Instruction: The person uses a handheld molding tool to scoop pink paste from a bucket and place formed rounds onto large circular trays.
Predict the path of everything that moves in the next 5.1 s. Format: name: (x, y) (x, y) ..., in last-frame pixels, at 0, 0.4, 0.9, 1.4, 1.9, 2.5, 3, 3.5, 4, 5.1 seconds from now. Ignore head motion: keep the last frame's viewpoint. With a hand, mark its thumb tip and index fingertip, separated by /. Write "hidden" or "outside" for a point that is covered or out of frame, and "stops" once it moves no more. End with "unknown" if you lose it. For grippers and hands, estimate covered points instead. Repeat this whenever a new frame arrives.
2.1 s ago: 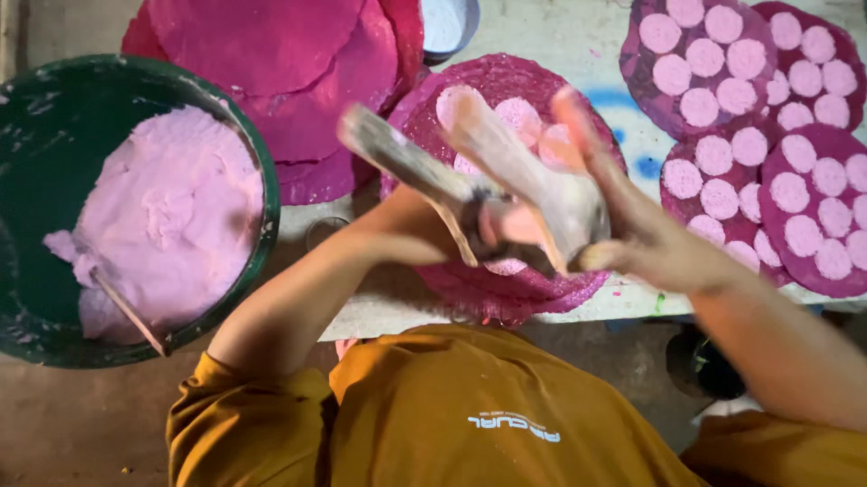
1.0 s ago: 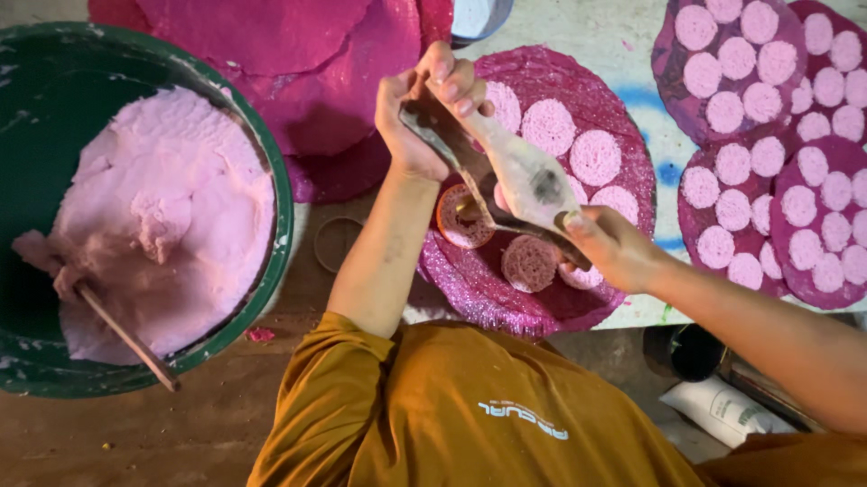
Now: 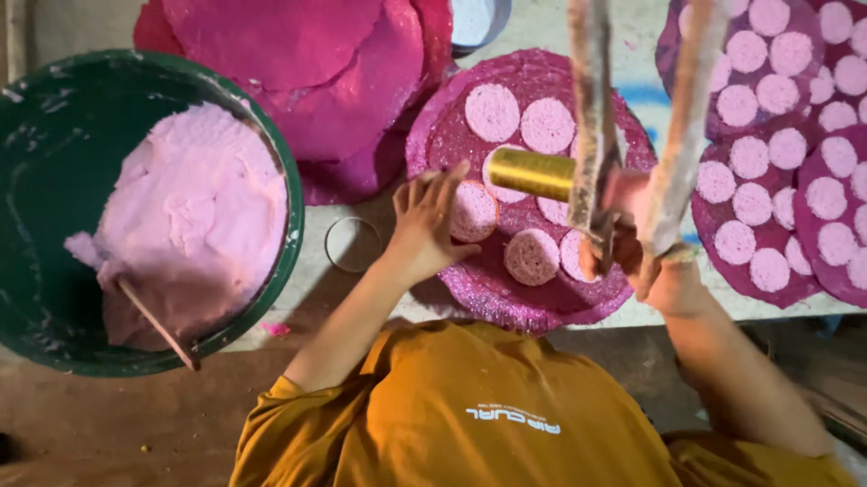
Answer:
wooden press mold with brass barrel: (585, 180) (617, 177) (359, 57) (388, 98) (388, 98) (388, 98) (388, 98) (388, 98) (388, 98) (366, 70)
wooden press plunger with white piston: (667, 189) (694, 198) (325, 47) (355, 112) (355, 112) (355, 112) (355, 112) (355, 112) (355, 112) (395, 25)
orange ring mold: (469, 211) (439, 198) (382, 279) (390, 289) stops
round magenta mesh sheet with pink rounds: (528, 187) (528, 187) (528, 187) (528, 187) (568, 193) (577, 202) (586, 212) (732, 197) (534, 208) (541, 199)
left hand: (474, 250)/(460, 163) (460, 237)/(423, 157) (401, 299)/(380, 243) (445, 239)/(448, 215) (473, 164)/(471, 134) (465, 168)/(456, 148) (497, 150)/(491, 147) (630, 127)/(627, 118) (424, 183)/(415, 172) (315, 114)/(300, 70)
right hand: (693, 256)/(590, 213) (693, 252)/(603, 216) (353, 110)/(380, 98) (636, 133)/(638, 121) (664, 181)/(671, 176) (695, 193)/(701, 193) (707, 205)/(709, 203) outside (656, 174)/(663, 164) (450, 89)/(443, 134)

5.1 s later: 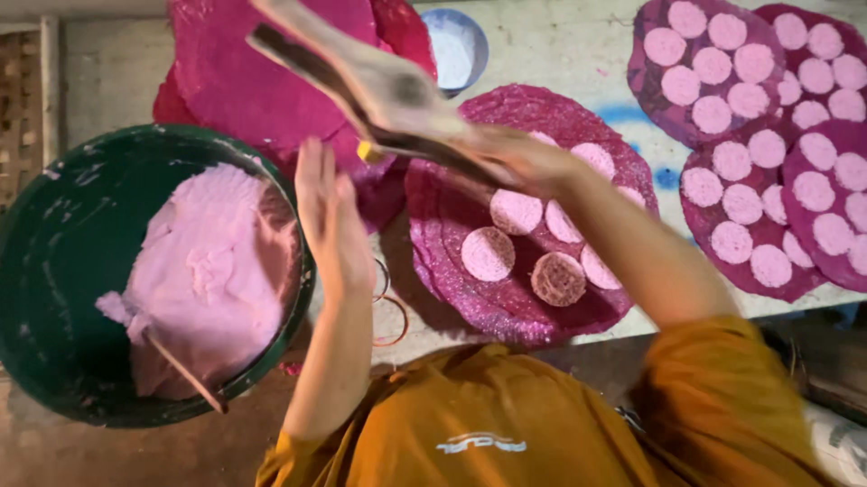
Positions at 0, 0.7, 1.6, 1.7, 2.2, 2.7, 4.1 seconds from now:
wooden press mold with brass barrel: (379, 135) (504, 161) (592, 106) (619, 106) (641, 117) (332, 172) (618, 202)
wooden press plunger with white piston: (400, 92) (530, 140) (628, 108) (660, 112) (682, 124) (299, 165) (657, 189)
left hand: (338, 181)/(320, 143) (402, 47)/(437, 71) (474, 157)/(460, 121) (485, 179)/(485, 139) (455, 165)/(448, 122) (383, 252)/(363, 223) (551, 100)/(585, 128)
right hand: (456, 140)/(453, 180) (560, 158)/(567, 199) (633, 147)/(606, 169) (667, 153)/(615, 167) (672, 170)/(615, 177) (302, 234)/(322, 210) (672, 223)/(658, 262)

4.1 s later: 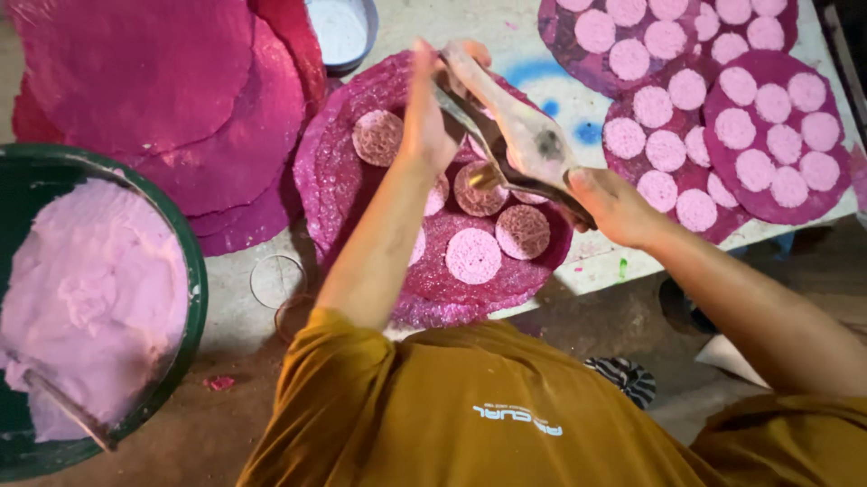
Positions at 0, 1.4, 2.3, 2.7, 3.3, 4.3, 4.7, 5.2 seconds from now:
wooden press mold with brass barrel: (501, 162) (211, 129) (216, 128) (216, 128) (216, 128) (216, 128) (216, 128) (247, 49)
wooden press plunger with white piston: (539, 142) (194, 96) (202, 99) (202, 99) (202, 99) (202, 99) (202, 99) (309, 41)
round magenta mesh sheet with pink rounds: (454, 189) (461, 187) (462, 197) (504, 165) (621, 43) (533, 9) stops
left hand: (429, 57)/(475, 82) (250, 145)/(196, 132) (353, 188)/(345, 182) (396, 132)/(384, 134) outside (271, 299)/(242, 286) (284, 313)/(261, 305) (283, 267)/(274, 259)
right hand: (575, 173)/(573, 214) (569, 152)/(573, 142) (565, 154)/(568, 154) (613, 107)/(612, 107) outside (292, 114)/(264, 68) (264, 104)/(266, 73) (333, 130)/(321, 80)

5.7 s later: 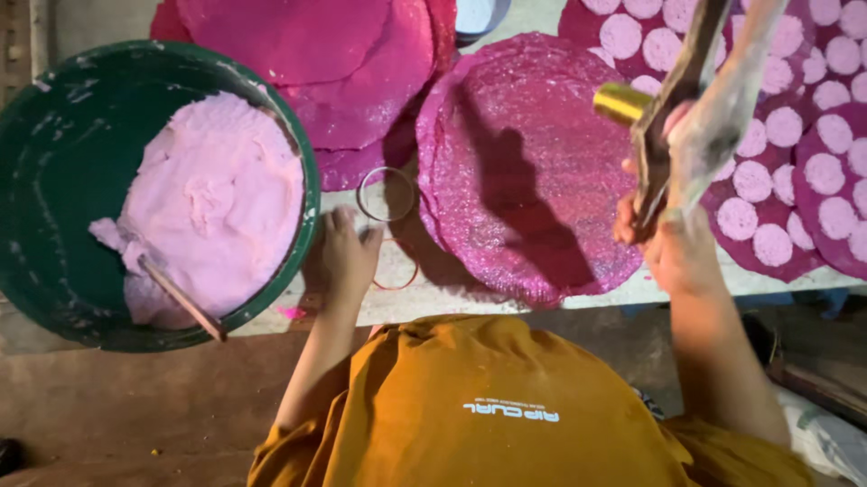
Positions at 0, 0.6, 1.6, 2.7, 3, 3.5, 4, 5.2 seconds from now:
wooden press mold with brass barrel: (653, 119) (612, 141) (493, 206) (509, 168) (512, 165) (594, 128) (682, 191) (704, 211)
wooden press plunger with white piston: (707, 135) (661, 140) (514, 175) (531, 146) (540, 144) (624, 128) (713, 192) (730, 216)
orange ring mold: (393, 265) (477, 201) (493, 200) stops
left hand: (373, 224)/(349, 213) (463, 186)/(442, 172) (365, 129)/(408, 144) (393, 77)/(433, 101) (407, 92)/(472, 104) (471, 183)/(468, 137) (470, 235)/(488, 198) (505, 218)/(506, 175)
right hand: (684, 210)/(633, 168) (693, 198)/(604, 192) (549, 178)/(571, 217) (561, 156)/(563, 172) (576, 155)/(578, 182) (651, 165)/(614, 195) (711, 247)/(645, 243) (729, 264)/(664, 256)

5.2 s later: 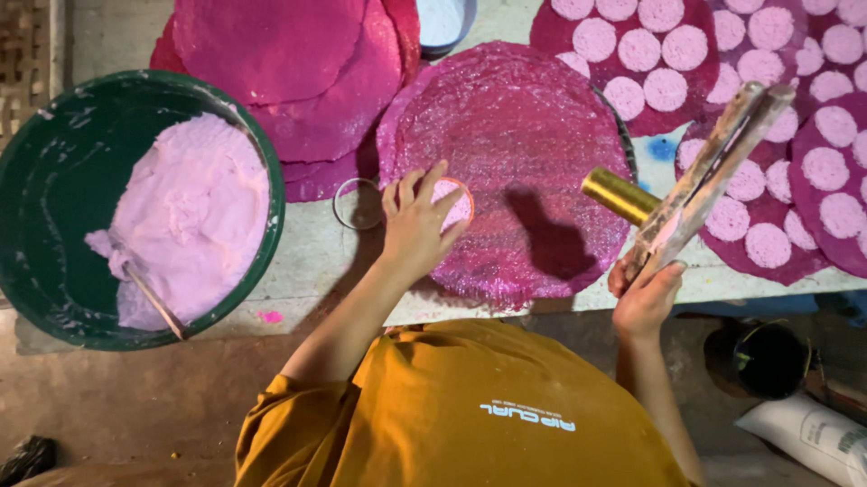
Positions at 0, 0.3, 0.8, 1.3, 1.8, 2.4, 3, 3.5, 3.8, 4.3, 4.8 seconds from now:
wooden press mold with brass barrel: (664, 216) (679, 222) (587, 202) (476, 386) (246, 293) (124, 280) (25, 280) (23, 308) (24, 304) (49, 282) (117, 277)
wooden press plunger with white piston: (688, 221) (702, 226) (619, 193) (537, 394) (387, 234) (169, 194) outside outside outside (12, 201) (147, 208)
orange ring mold: (447, 206) (445, 206) (451, 138) stops
wooden-handled spatula: (153, 300) (153, 300) (153, 300) (153, 300) (153, 300) (153, 300) (194, 300) (124, 257) (223, 266) (300, 238) (205, 214)
left hand: (463, 228)/(460, 185) (461, 235)/(422, 163) (543, 244)/(561, 147) (484, 385)/(503, 351) (260, 325)/(293, 319) (167, 296)/(179, 267) (72, 266)/(61, 263) (60, 277)/(49, 277) (60, 277)/(46, 276) (56, 256)/(24, 237) (160, 273)/(123, 222)
right hand: (689, 271)/(631, 263) (696, 276)/(640, 266) (633, 267)/(617, 262) (586, 392)/(578, 328) (422, 197)/(424, 185) (230, 228)/(129, 251) (182, 294)/(170, 261) (155, 233)/(136, 245) (246, 280)/(204, 279) (292, 254)/(278, 244) (134, 260)/(120, 244)

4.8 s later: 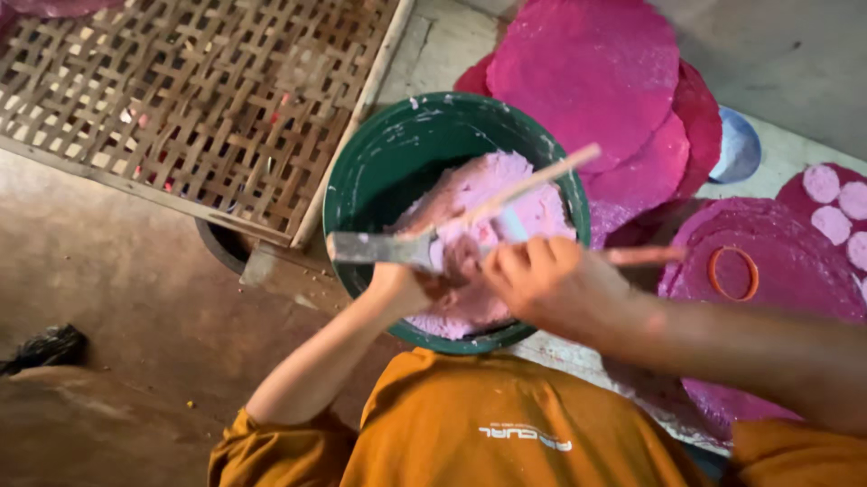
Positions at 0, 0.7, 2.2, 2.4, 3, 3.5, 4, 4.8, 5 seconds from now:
wooden press mold with brass barrel: (431, 252) (370, 205) (440, 219) (445, 235) (433, 237) (429, 242) (403, 189) (437, 208) (526, 277)
wooden press plunger with white piston: (494, 210) (400, 139) (479, 142) (499, 185) (488, 183) (480, 187) (430, 123) (515, 137) (722, 244)
wooden-handled spatula: (616, 257) (557, 215) (553, 215) (614, 248) (650, 262) (618, 272) (489, 272) (472, 308) (472, 308)
left hand: (472, 265)/(462, 210) (416, 211)/(407, 180) (435, 206)/(420, 150) (462, 231)/(461, 190) (467, 238)/(456, 191) (442, 225)/(444, 187) (421, 200)/(407, 161) (459, 259)/(468, 229) (545, 331)/(571, 295)
right hand: (517, 261)/(510, 242) (584, 256)/(525, 195) (557, 236)/(541, 220) (510, 260)/(504, 240) (531, 272)/(521, 253) (507, 271)/(500, 252) (504, 282)/(486, 240) (535, 257)/(545, 170) (663, 317)/(702, 240)

